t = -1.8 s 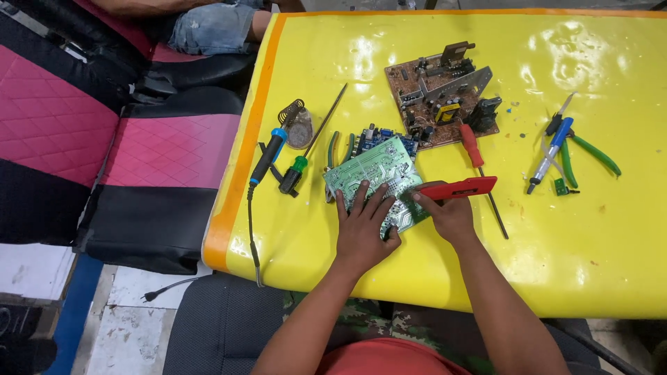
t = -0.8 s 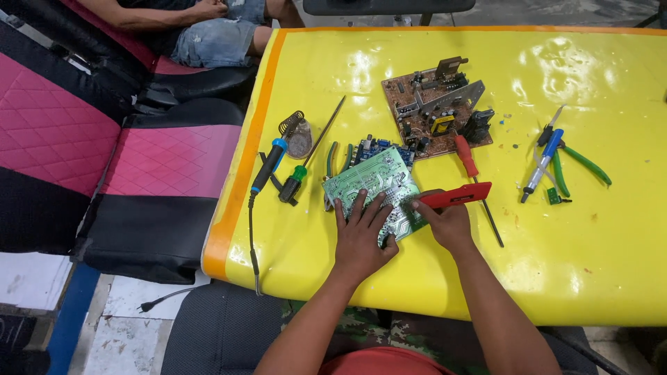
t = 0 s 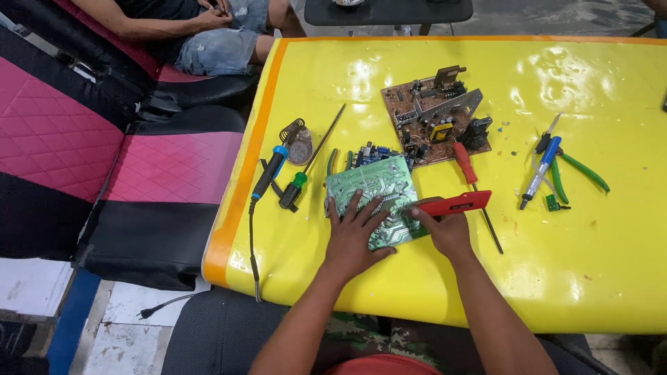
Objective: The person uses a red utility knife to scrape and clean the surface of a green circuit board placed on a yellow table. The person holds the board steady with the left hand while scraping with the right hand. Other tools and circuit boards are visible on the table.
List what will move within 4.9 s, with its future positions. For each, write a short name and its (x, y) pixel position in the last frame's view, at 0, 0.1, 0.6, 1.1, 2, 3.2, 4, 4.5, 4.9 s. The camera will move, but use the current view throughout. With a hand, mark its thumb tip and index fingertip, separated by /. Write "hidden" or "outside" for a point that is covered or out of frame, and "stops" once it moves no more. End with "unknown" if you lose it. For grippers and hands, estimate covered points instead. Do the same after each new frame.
left hand: (394, 251)/(389, 212) (389, 249)/(387, 212) (388, 246)/(388, 213) (390, 237)/(387, 216) (395, 231)/(387, 215) stops

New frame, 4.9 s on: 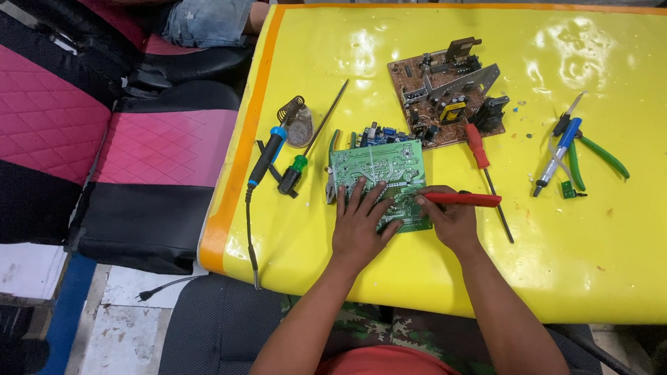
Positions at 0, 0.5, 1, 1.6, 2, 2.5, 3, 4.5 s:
right hand: (419, 200)/(418, 193) (418, 203)/(417, 197) (421, 200)/(419, 195) (419, 197)/(418, 207) (420, 194)/(416, 197) (418, 196)/(417, 200) stops

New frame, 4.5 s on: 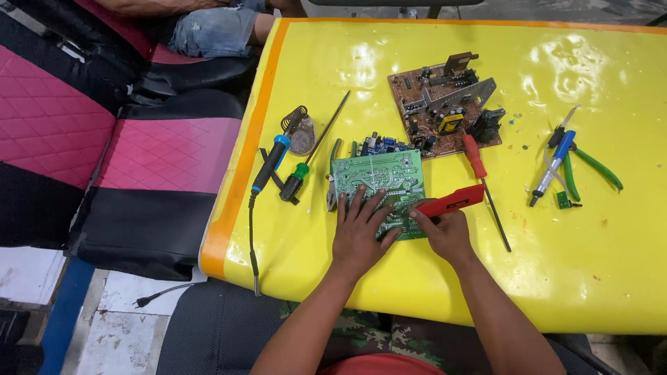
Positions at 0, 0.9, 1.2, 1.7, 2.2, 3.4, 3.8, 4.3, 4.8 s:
red utility knife: (449, 202) (455, 202) (452, 201) (455, 202) (446, 202) (467, 200) (467, 198) (454, 202) (459, 201)
right hand: (413, 212)/(412, 209) (418, 208)/(418, 204) (416, 210)/(415, 207) (418, 210)/(417, 205) (411, 216)/(412, 212) (427, 201)/(427, 199) (430, 202)/(428, 200) (417, 209)/(419, 205) (421, 207)/(422, 201)

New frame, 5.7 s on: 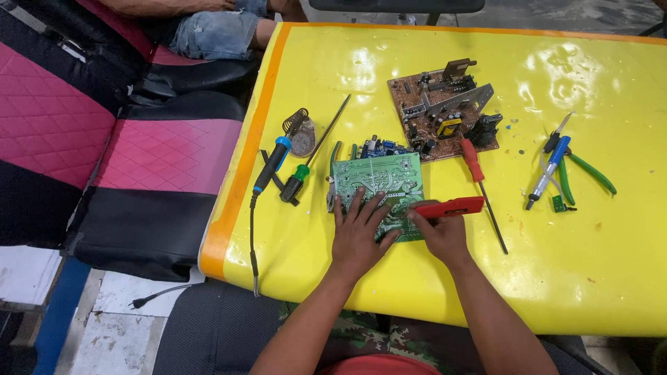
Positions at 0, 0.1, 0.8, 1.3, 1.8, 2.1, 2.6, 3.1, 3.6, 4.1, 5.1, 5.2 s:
red utility knife: (447, 208) (453, 206) (441, 210) (453, 210) (457, 208) (444, 228) (445, 223) (451, 224) (458, 225) (457, 232) (461, 226) (456, 226)
right hand: (409, 215)/(411, 208) (416, 210)/(417, 203) (405, 221)/(406, 215) (415, 213)/(416, 210) (418, 211)/(420, 207) (407, 222)/(408, 216) (404, 226)/(409, 218) (409, 229)/(414, 223) (419, 228)/(420, 222) (415, 228)/(420, 218) (420, 222)/(423, 214) (416, 226)/(418, 217)

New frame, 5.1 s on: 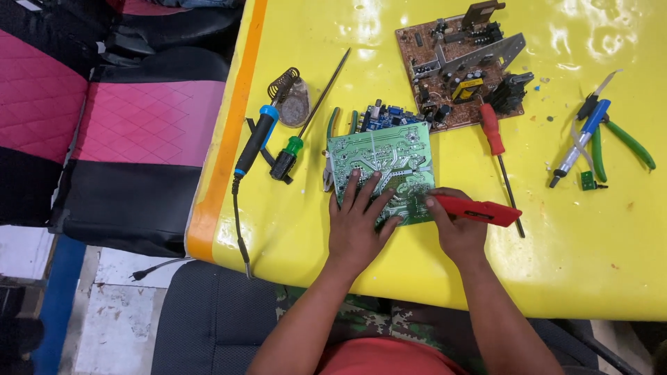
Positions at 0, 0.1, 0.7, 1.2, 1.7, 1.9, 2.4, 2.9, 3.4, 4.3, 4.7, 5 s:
right hand: (425, 203)/(429, 194) (421, 208)/(424, 198) (418, 209)/(426, 200) (418, 213)/(421, 208) (423, 207)/(428, 200) (421, 208)/(426, 204) (420, 208)/(424, 203) (420, 207)/(424, 201) (422, 207)/(428, 198) (426, 201)/(431, 193) (425, 203)/(429, 195) (412, 210)/(417, 201)

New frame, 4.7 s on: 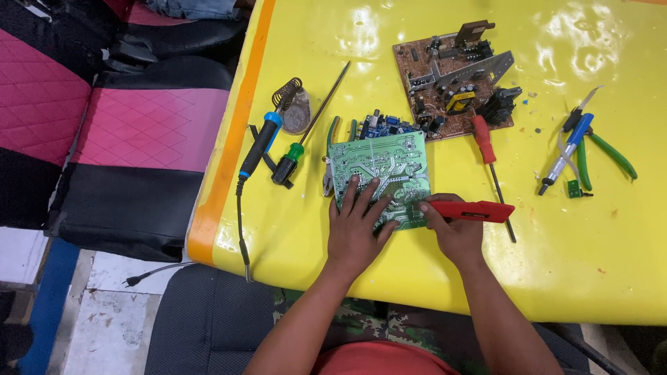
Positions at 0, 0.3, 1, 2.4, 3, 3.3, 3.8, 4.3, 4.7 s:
red utility knife: (467, 210) (453, 213) (446, 215) (464, 212) (467, 210) (464, 208) (471, 216) (467, 209) (478, 209)
right hand: (421, 208)/(425, 201) (409, 215)/(414, 206) (402, 211)/(407, 206) (418, 201)/(423, 198) (422, 205)/(426, 195) (421, 207)/(423, 197) (436, 201)/(435, 196) (427, 202)/(426, 194) (438, 198)/(438, 189)

